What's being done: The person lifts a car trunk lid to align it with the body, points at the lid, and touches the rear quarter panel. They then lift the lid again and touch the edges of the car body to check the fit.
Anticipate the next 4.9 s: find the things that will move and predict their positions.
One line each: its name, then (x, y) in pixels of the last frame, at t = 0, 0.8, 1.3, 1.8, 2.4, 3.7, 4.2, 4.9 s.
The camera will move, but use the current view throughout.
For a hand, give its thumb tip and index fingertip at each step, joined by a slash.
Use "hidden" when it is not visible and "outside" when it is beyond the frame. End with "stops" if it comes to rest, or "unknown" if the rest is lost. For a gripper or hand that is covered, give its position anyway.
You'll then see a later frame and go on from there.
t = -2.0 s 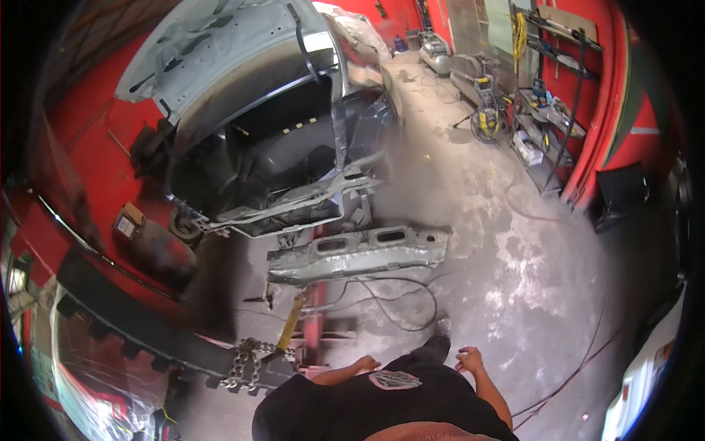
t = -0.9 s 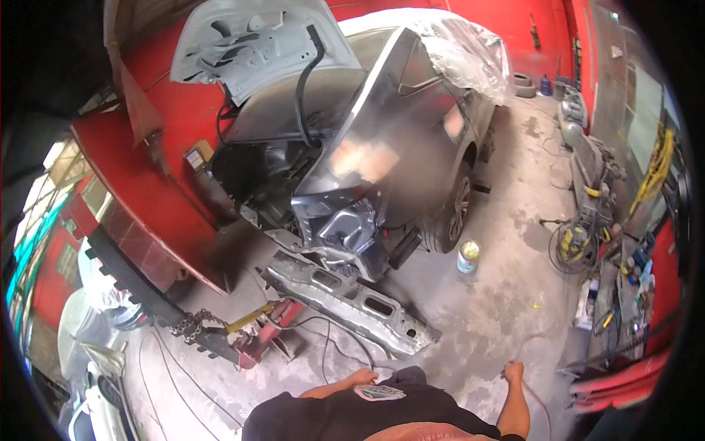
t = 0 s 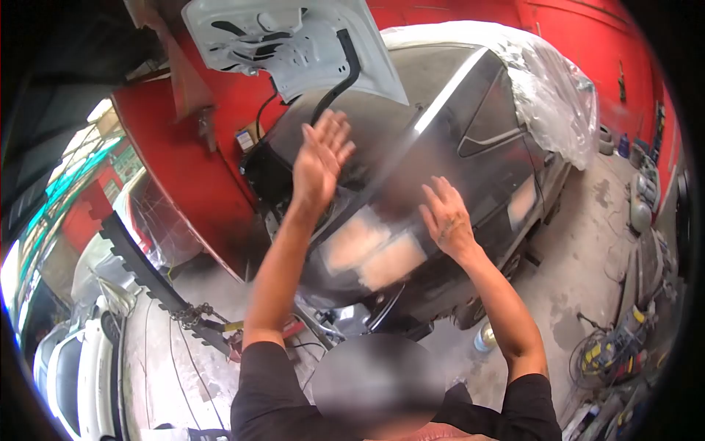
light gray car trunk lid: (295, 46) (264, 43) (259, 42) (350, 53) stops
left hand: (301, 125)/(331, 112) outside outside (504, 90)/(495, 64) (448, 394)/(446, 381) outside outside (158, 378)/(162, 381)
right hand: (426, 209)/(428, 187) (425, 212)/(420, 188) (429, 211)/(423, 190) (431, 209)/(424, 190) (420, 233)/(418, 211) (187, 357)/(187, 355) (189, 387)/(195, 391) (181, 346)/(185, 350)

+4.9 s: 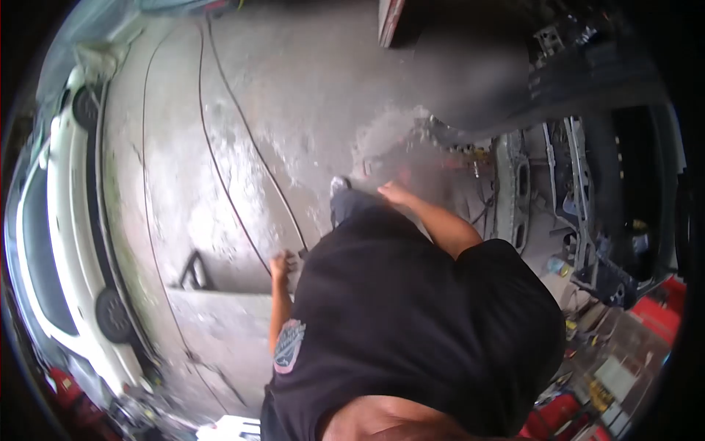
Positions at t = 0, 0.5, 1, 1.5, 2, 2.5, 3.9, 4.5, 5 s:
left hand: (284, 249)/(287, 250) (263, 125)/(266, 131) (325, 13)/(326, 18) (432, 14)/(435, 18) (458, 5)/(454, 8) outside unknown
right hand: (377, 188)/(383, 196) (351, 75)/(348, 85) (412, 56)/(408, 63) (493, 44)/(488, 48) (564, 14)/(564, 15) unknown

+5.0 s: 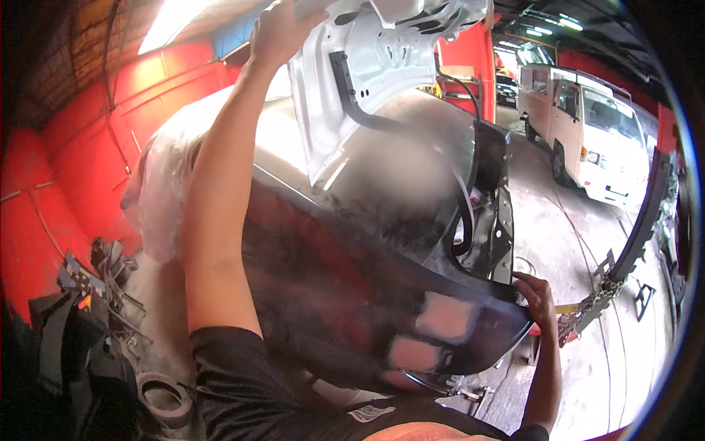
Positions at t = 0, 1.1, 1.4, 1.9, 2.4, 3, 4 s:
light gray car trunk lid: (377, 55) (375, 50) (377, 51) (375, 51) (378, 51) (388, 51) (393, 52)
left hand: (324, 16)/outside (320, 25)/(293, 11) (325, 5)/(307, 2) outside/(314, 1) (342, 3)/outside (343, 5)/outside (357, 2)/outside

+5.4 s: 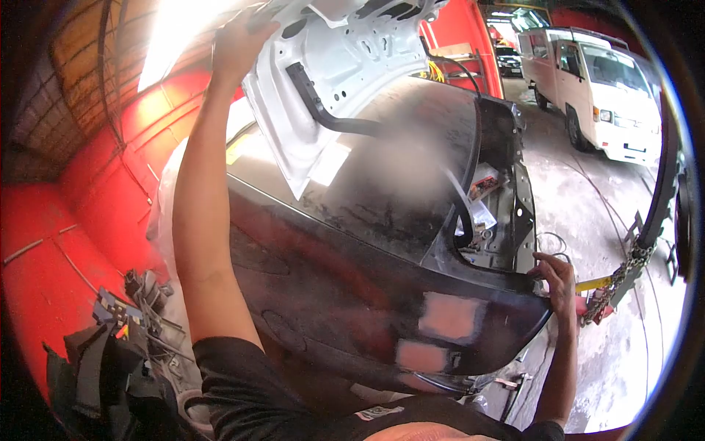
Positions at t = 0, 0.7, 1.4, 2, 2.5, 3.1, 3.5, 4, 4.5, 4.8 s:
light gray car trunk lid: (342, 53) (332, 58) (318, 59) (316, 66) (317, 64) (333, 66) (335, 65) (332, 67) (333, 61) (331, 56)
left hand: (278, 22)/(264, 13) (265, 59)/(233, 41) (281, 119)/(280, 120) (291, 145)/(293, 147) (260, 107)/(251, 95) (266, 77)/(257, 85) (267, 67)/(253, 81) (270, 77)/(261, 80) (265, 75)/(258, 81) (266, 82)/(262, 90)

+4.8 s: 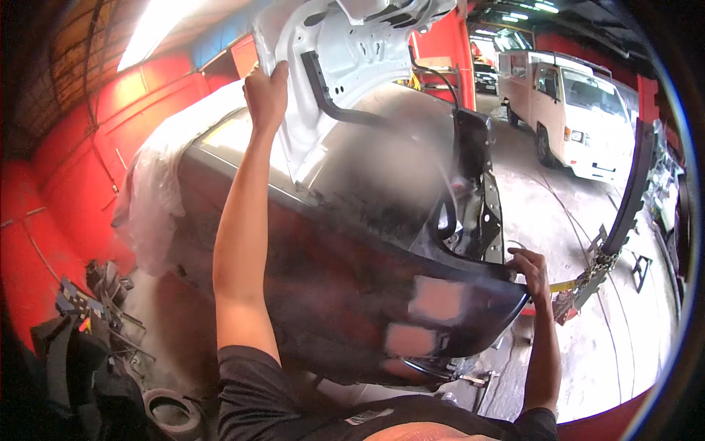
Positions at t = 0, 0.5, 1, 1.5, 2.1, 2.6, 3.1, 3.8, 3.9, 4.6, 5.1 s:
light gray car trunk lid: (350, 50) (348, 47) (350, 48) (351, 47) (361, 42) (364, 39) (392, 30) (458, 28) (460, 28) (456, 29) (440, 33)
left hand: (286, 62)/(276, 70) (290, 79)/(281, 100) (290, 83)/(286, 103) (291, 88)/(286, 107) (291, 87)/(287, 104) (290, 88)/(287, 99) (295, 80)/(271, 64) outside outside outside (388, 15)/outside
right hand: (519, 256)/(511, 252) (517, 257)/(510, 252) (519, 257)/(510, 254) (519, 258)/(511, 254) (523, 258)/(514, 256) (522, 257)/(513, 255) (525, 258)/(515, 256) (532, 271)/(521, 260) stops

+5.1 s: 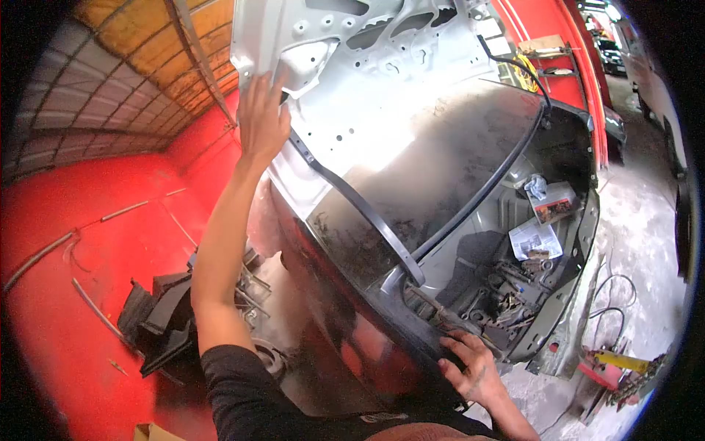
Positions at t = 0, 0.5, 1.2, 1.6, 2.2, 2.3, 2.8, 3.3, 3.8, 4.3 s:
light gray car trunk lid: (363, 68) (355, 78) (341, 92) (318, 104) (299, 122) (297, 124) (294, 130) (280, 130) (274, 135) (309, 150)
left hand: (281, 103)/(274, 75) (244, 99)/(242, 93) (254, 105)/(246, 99) (250, 114)/(243, 103) (250, 120)/(239, 111) (248, 122)/(237, 111) (250, 122)/(238, 108) (249, 136)/(252, 130) (260, 157)/(270, 152) (272, 162)/(279, 157)
right hand: (443, 364)/(447, 341) (443, 364)/(445, 343) (439, 362)/(440, 342) (443, 358)/(450, 342) (437, 355)/(450, 340) (440, 355)/(455, 339) (451, 350)/(461, 335) (457, 351)/(465, 336) (438, 354)/(452, 337) (465, 358)/(473, 341)

